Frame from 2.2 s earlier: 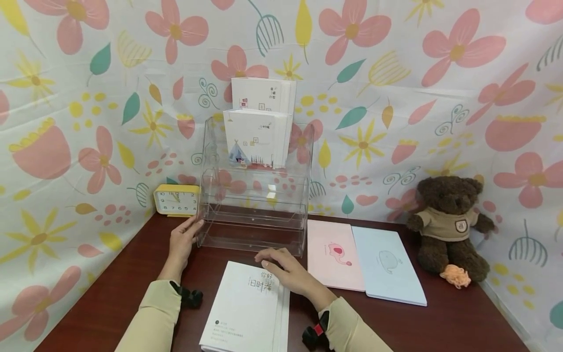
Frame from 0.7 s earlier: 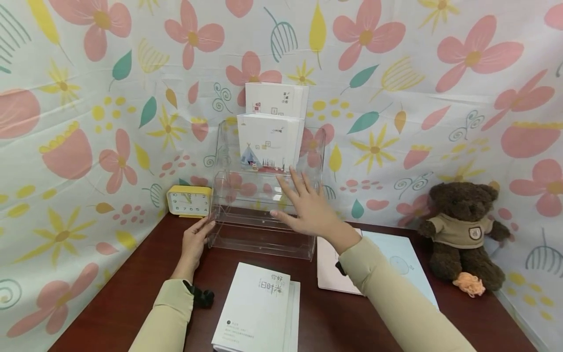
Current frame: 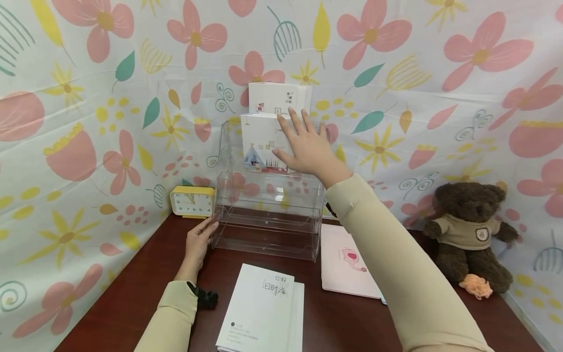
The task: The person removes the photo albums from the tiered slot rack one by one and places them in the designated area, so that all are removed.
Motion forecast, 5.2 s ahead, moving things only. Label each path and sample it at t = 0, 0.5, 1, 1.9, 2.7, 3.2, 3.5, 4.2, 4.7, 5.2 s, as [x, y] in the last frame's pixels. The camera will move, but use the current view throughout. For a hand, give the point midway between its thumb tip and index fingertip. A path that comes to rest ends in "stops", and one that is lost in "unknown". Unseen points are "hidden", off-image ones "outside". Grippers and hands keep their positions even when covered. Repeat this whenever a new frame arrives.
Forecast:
stack of photo albums with blue tent cover: [270, 144] [268, 146] [267, 152] [266, 162] [270, 154] [272, 161] [270, 166] [273, 190] [277, 205] [287, 217]
right hand: [285, 133] [281, 131] [267, 145] [268, 162] [276, 154] [280, 161] [282, 167] [294, 191] [312, 207] [322, 218]

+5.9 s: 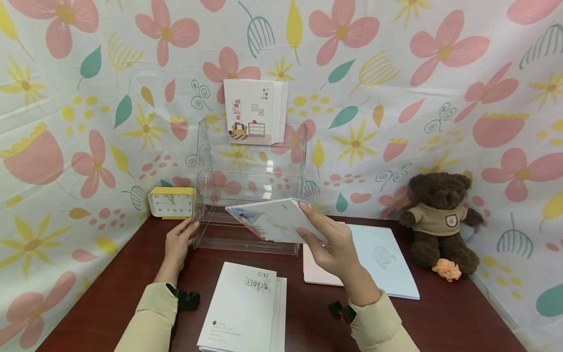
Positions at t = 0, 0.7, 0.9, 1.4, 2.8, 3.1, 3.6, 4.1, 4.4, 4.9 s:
stack of photo albums with blue tent cover: [274, 220] [311, 276] [317, 291] [320, 312] [312, 314] stops
right hand: [309, 220] [337, 245] [334, 252] [323, 275] [316, 282] [317, 283] [317, 281] [317, 277] stops

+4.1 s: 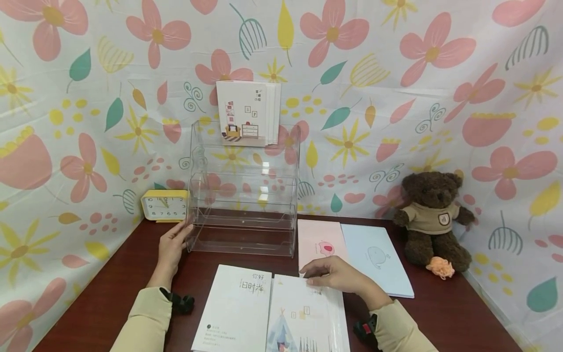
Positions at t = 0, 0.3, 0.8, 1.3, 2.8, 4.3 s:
right hand: [312, 278] [314, 275] [314, 274] [314, 256] [311, 220] [270, 100]

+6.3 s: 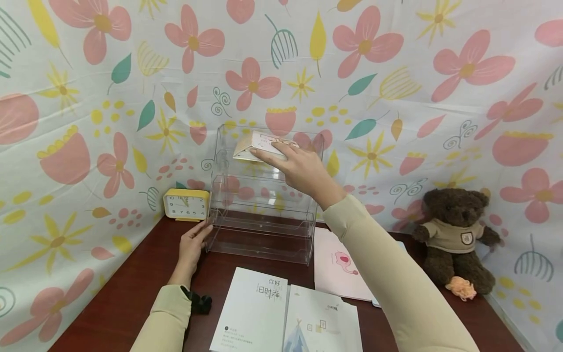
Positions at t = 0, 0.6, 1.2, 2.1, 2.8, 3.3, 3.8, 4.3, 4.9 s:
stack of photo albums with living-room drawing cover: [267, 149] [265, 160] [272, 166] [327, 235] [379, 284] [394, 318] [394, 333] [388, 338] [389, 339]
right hand: [279, 154] [282, 164] [290, 175] [361, 237] [407, 257] [408, 278] [400, 299] [392, 300] [395, 301]

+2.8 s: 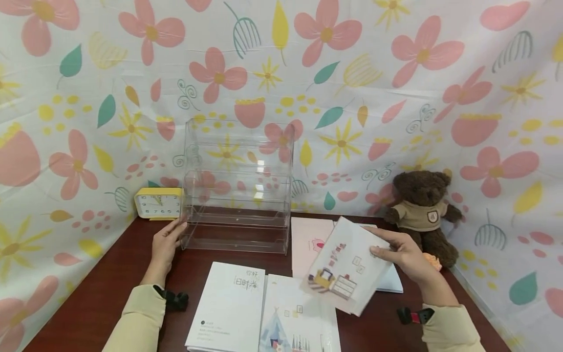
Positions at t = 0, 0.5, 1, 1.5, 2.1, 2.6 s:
stack of photo albums with living-room drawing cover: [349, 266] [365, 297] [365, 312] [361, 316] stops
right hand: [375, 238] [377, 258] [371, 279] stops

